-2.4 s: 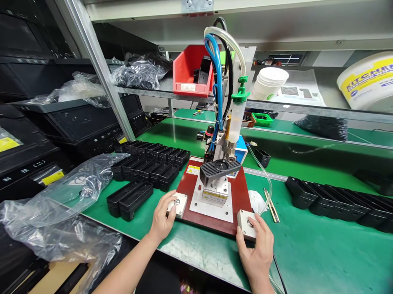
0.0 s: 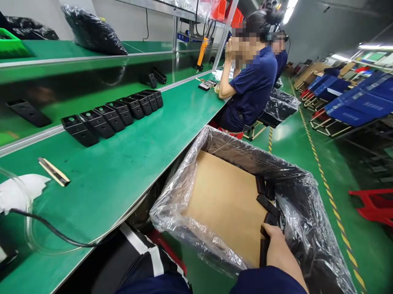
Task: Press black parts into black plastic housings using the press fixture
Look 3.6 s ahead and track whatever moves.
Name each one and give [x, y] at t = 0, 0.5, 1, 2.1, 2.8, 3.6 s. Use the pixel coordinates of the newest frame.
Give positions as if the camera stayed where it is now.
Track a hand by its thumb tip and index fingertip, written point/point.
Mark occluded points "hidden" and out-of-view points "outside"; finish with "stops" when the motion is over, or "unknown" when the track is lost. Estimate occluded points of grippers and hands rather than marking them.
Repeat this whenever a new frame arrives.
black plastic housing: hidden [218, 166] outside hidden hidden hidden

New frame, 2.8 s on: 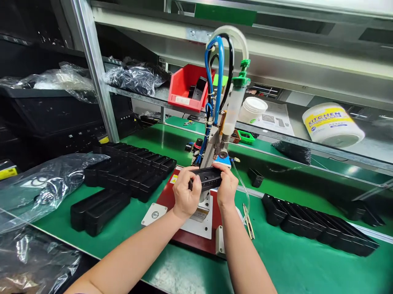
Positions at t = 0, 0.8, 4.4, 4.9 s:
left hand: [196, 176]/[198, 182] [193, 163]/[199, 164] outside unknown
right hand: [223, 173]/[213, 167] [225, 183]/[219, 172] unknown

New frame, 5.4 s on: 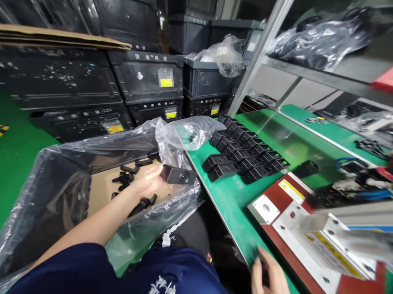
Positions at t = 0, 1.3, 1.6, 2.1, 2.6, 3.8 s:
black ribbed plastic cover plate: [179, 176] [281, 293] outside outside outside outside
left hand: [165, 166]/[169, 172] [290, 264]/[283, 274] [297, 289]/[305, 280] outside/[385, 272] outside outside

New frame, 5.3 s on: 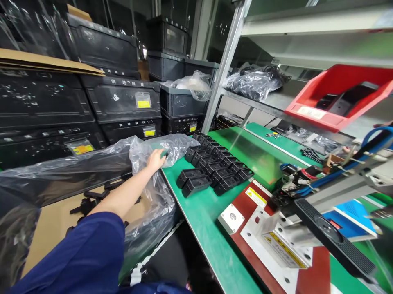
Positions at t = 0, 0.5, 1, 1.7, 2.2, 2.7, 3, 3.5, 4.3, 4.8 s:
left hand: [165, 156]/[164, 154] [196, 166]/[196, 165] [338, 249]/[342, 244] [318, 257]/[343, 247] [227, 233]/[241, 230] [233, 230]/[240, 225] [225, 223]/[231, 210] [221, 206]/[224, 209] stops

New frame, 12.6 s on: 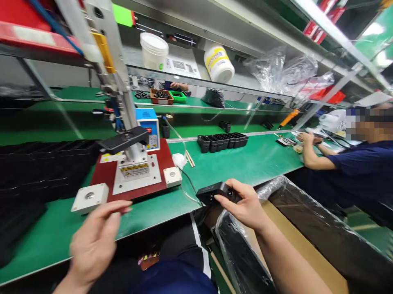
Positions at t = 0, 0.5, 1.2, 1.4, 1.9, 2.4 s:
black plastic housing: [218, 194] [162, 198] [120, 161] [125, 183] [122, 216] [124, 129]
left hand: [117, 214]/[123, 204] [143, 206]/[148, 192] [105, 164]/[77, 148] [111, 177]/[104, 161] [128, 201]/[148, 196] [122, 134]/[112, 119]
right hand: [216, 193]/[222, 195] [174, 212]/[172, 192] [133, 172]/[131, 161] [129, 199]/[127, 186] [144, 227]/[115, 193] [129, 130]/[123, 117]

